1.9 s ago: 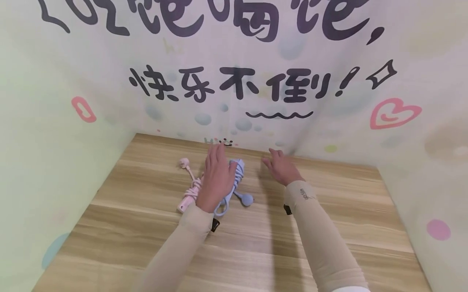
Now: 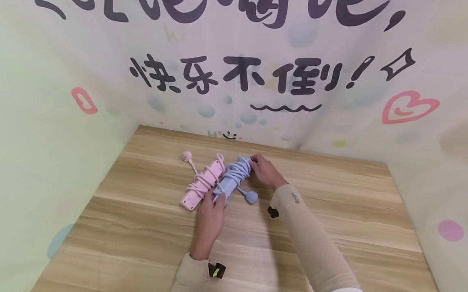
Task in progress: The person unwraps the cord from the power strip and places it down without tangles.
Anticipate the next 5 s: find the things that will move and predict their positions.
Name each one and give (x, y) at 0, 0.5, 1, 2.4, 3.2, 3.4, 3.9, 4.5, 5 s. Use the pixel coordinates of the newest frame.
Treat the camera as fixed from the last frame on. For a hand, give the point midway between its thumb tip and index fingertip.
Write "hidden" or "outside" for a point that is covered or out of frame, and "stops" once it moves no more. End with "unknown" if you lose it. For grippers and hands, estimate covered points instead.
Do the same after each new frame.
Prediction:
blue power strip with cord: (233, 178) (241, 183) (250, 175) (261, 165) (259, 170) (259, 170) (257, 169) (254, 164) (254, 161)
left hand: (218, 189) (228, 189) (233, 177) (241, 163) (244, 167) (244, 167) (241, 166) (238, 163) (236, 161)
right hand: (249, 159) (262, 170) (272, 164) (285, 159) (261, 163) (261, 163) (265, 158) (276, 156) (279, 157)

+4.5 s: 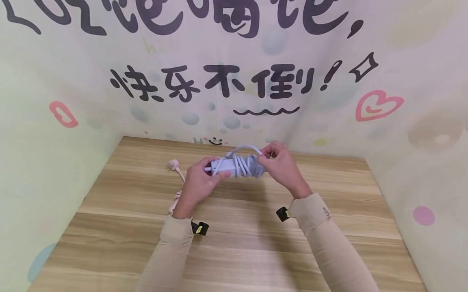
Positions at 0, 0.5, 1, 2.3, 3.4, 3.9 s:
blue power strip with cord: (237, 166) (236, 164) (237, 164) (237, 165) (233, 161) (227, 158)
left hand: (224, 167) (221, 165) (222, 165) (222, 166) (217, 164) (210, 162)
right hand: (259, 158) (262, 158) (262, 158) (274, 149) (291, 130) (295, 140)

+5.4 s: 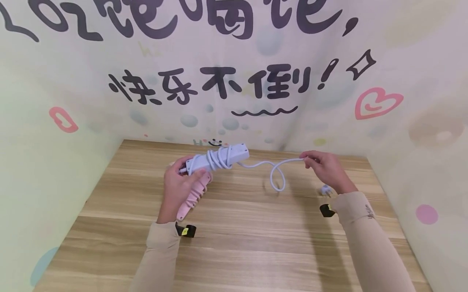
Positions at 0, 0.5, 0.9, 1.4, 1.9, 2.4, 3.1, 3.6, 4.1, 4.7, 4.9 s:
blue power strip with cord: (217, 159) (219, 162) (219, 163) (220, 163) (217, 162) (217, 163) (220, 168) (223, 170) (225, 172) (222, 170) (220, 168)
left hand: (200, 164) (202, 167) (202, 167) (202, 166) (198, 166) (198, 167) (202, 168) (205, 169) (207, 170) (205, 169) (203, 168)
right hand: (301, 158) (295, 161) (292, 163) (270, 161) (249, 171) (250, 175) (254, 175) (257, 166) (265, 158) (269, 167) (270, 176)

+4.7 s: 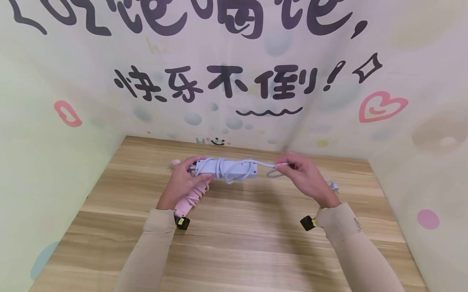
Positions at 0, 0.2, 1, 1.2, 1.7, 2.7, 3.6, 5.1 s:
blue power strip with cord: (226, 169) (224, 167) (220, 162) (221, 161) (222, 162) (230, 176) (212, 156) (221, 164)
left hand: (209, 167) (207, 167) (204, 163) (204, 162) (205, 163) (212, 173) (193, 159) (203, 164)
right hand: (274, 167) (275, 176) (267, 194) (268, 193) (267, 182) (282, 148) (300, 165) (280, 178)

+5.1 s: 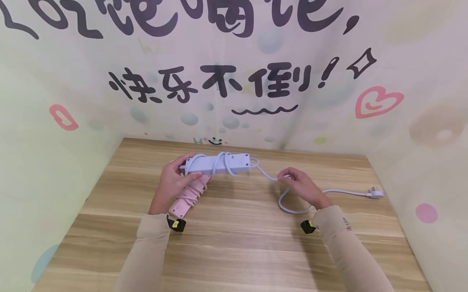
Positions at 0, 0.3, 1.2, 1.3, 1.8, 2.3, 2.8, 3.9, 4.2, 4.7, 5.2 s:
blue power strip with cord: (217, 164) (217, 164) (220, 166) (220, 167) (221, 168) (224, 172) (224, 173) (218, 165) (216, 162) stops
right hand: (277, 177) (269, 172) (250, 177) (251, 177) (253, 170) (257, 163) (260, 158) (268, 167) (264, 175) (259, 184) (256, 184)

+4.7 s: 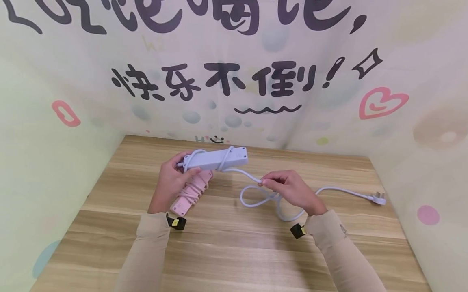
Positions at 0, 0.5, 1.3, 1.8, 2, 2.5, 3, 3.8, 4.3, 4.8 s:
blue power strip with cord: (215, 159) (216, 159) (220, 165) (222, 169) (224, 173) (222, 171) (219, 167) (210, 152) (209, 152) (217, 165)
left hand: (197, 160) (198, 161) (201, 166) (202, 168) (205, 170) (204, 170) (201, 166) (193, 157) (190, 156) (199, 165)
right hand: (261, 184) (258, 184) (257, 171) (264, 160) (265, 157) (272, 150) (280, 145) (277, 168) (272, 171) (282, 170)

